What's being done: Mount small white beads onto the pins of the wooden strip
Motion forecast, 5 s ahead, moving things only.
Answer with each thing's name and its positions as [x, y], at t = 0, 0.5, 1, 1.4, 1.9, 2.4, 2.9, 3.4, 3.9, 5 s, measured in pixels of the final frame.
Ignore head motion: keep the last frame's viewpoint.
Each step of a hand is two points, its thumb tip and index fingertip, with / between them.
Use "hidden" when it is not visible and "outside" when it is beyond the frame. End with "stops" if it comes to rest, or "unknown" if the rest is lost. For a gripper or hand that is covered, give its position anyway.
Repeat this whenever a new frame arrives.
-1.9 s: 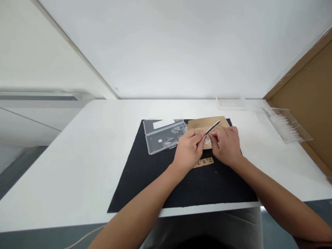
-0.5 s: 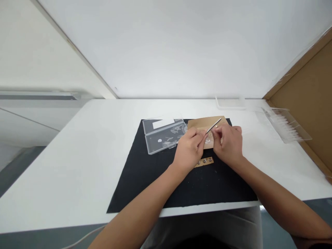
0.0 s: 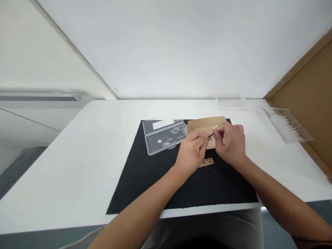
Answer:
black curved nail file: [209, 137] [207, 131] [208, 132] [209, 132] [210, 132] [210, 130] [211, 128] [208, 129] stops
left hand: [209, 139]/[211, 141] [204, 135]/[209, 132] [206, 137]/[210, 132] [207, 138]/[212, 134] [207, 138]/[210, 139] [207, 137]/[210, 135] [206, 137]/[210, 133] stops

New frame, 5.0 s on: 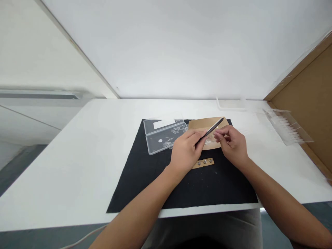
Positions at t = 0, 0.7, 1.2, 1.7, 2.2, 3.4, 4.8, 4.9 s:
black curved nail file: [210, 131] [210, 131] [209, 130] [211, 130] [210, 129] [211, 129] [174, 135] [174, 135]
clear artificial nail tip: [215, 132] [213, 131] [209, 134] [215, 127] [215, 126] [212, 128] [208, 137] [209, 136]
right hand: [216, 134]/[217, 135] [214, 132]/[216, 137] [211, 132]/[215, 137] [215, 128]/[219, 133] [215, 128]/[219, 134] [212, 130]/[216, 136] [211, 138]/[216, 142] [211, 138]/[216, 142]

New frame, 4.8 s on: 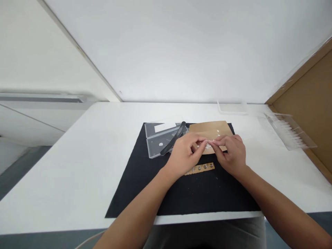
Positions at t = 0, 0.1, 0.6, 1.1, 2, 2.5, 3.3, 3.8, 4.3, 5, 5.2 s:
clear artificial nail tip: [209, 141] [210, 140] [211, 142] [211, 145] [209, 145] [202, 166] [199, 167] stops
left hand: [206, 141]/[209, 142] [209, 142]/[211, 142] [212, 142]/[210, 141] [212, 144]/[212, 143] [213, 145]/[203, 140] unknown
right hand: [211, 142]/[216, 147] [212, 142]/[216, 146] [212, 143]/[218, 149] [210, 146]/[216, 151] [209, 147]/[209, 142] [199, 175]/[203, 161] [196, 174]/[201, 162] [196, 175]/[201, 162] [196, 174]/[201, 162] [196, 180]/[198, 161] [200, 167]/[201, 165]

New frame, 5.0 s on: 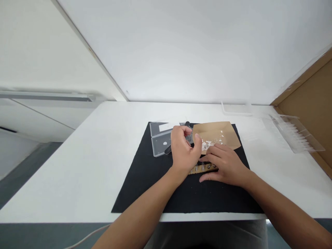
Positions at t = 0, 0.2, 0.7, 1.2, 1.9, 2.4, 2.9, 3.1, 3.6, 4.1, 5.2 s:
black curved nail file: [187, 124] [187, 124] [187, 124] [187, 124] [183, 132] [184, 132] [186, 135] [187, 128] [210, 129] [214, 132] [209, 131]
clear artificial nail tip: hidden hidden hidden hidden hidden hidden hidden hidden hidden [216, 144] [221, 139]
left hand: [195, 136]/[190, 133] [195, 135]/[190, 132] [194, 134]/[189, 131] [188, 132]/[187, 129] [182, 138]/[179, 138] [183, 136]/[183, 140] [183, 139]/[185, 138] [184, 133]/[186, 129] [206, 137]/[206, 129] [215, 143]/[213, 137] [200, 135]/[202, 133]
right hand: [200, 180]/[201, 161] [204, 166]/[204, 165] [202, 168]/[207, 168] [202, 168]/[209, 168] [203, 169]/[208, 168] [209, 160]/[211, 161] [211, 158]/[217, 162] [214, 155]/[218, 159] [209, 154]/[209, 144] [215, 147]/[216, 141] [222, 141]/[222, 139]

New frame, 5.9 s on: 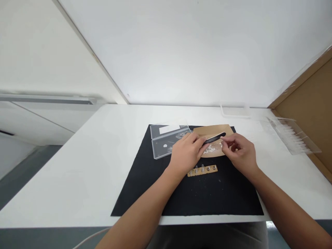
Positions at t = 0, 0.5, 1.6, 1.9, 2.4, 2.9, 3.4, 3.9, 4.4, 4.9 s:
clear artificial nail tip: [222, 140] [219, 140] [222, 138] [214, 144] [216, 138] [219, 135] [219, 135] [217, 136] [214, 139] [219, 138]
left hand: [208, 144]/[206, 139] [208, 145]/[206, 143] [210, 147]/[213, 145] [211, 146]/[213, 145] [210, 144]/[212, 144] [210, 144]/[213, 142] [211, 144]/[213, 144] [210, 143]/[212, 142] [209, 144]/[212, 142] [208, 142]/[207, 138]
right hand: [224, 142]/[221, 141] [222, 143]/[219, 143] [223, 139]/[225, 141] [216, 145]/[219, 149] [216, 141]/[219, 147] [219, 138]/[221, 144] [219, 138]/[221, 144] [217, 138]/[220, 144] [214, 140]/[218, 146] [219, 140]/[221, 143]

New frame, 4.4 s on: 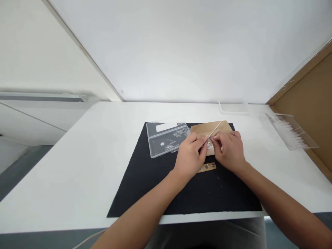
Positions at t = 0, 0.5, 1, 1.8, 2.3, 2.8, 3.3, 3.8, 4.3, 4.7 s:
clear artificial nail tip: [212, 137] [217, 136] [217, 135] [212, 137] [213, 137] [213, 136] [214, 134] [216, 132] [217, 131] [212, 136]
left hand: [207, 142]/[210, 140] [206, 140]/[204, 135] [208, 141]/[211, 140] stops

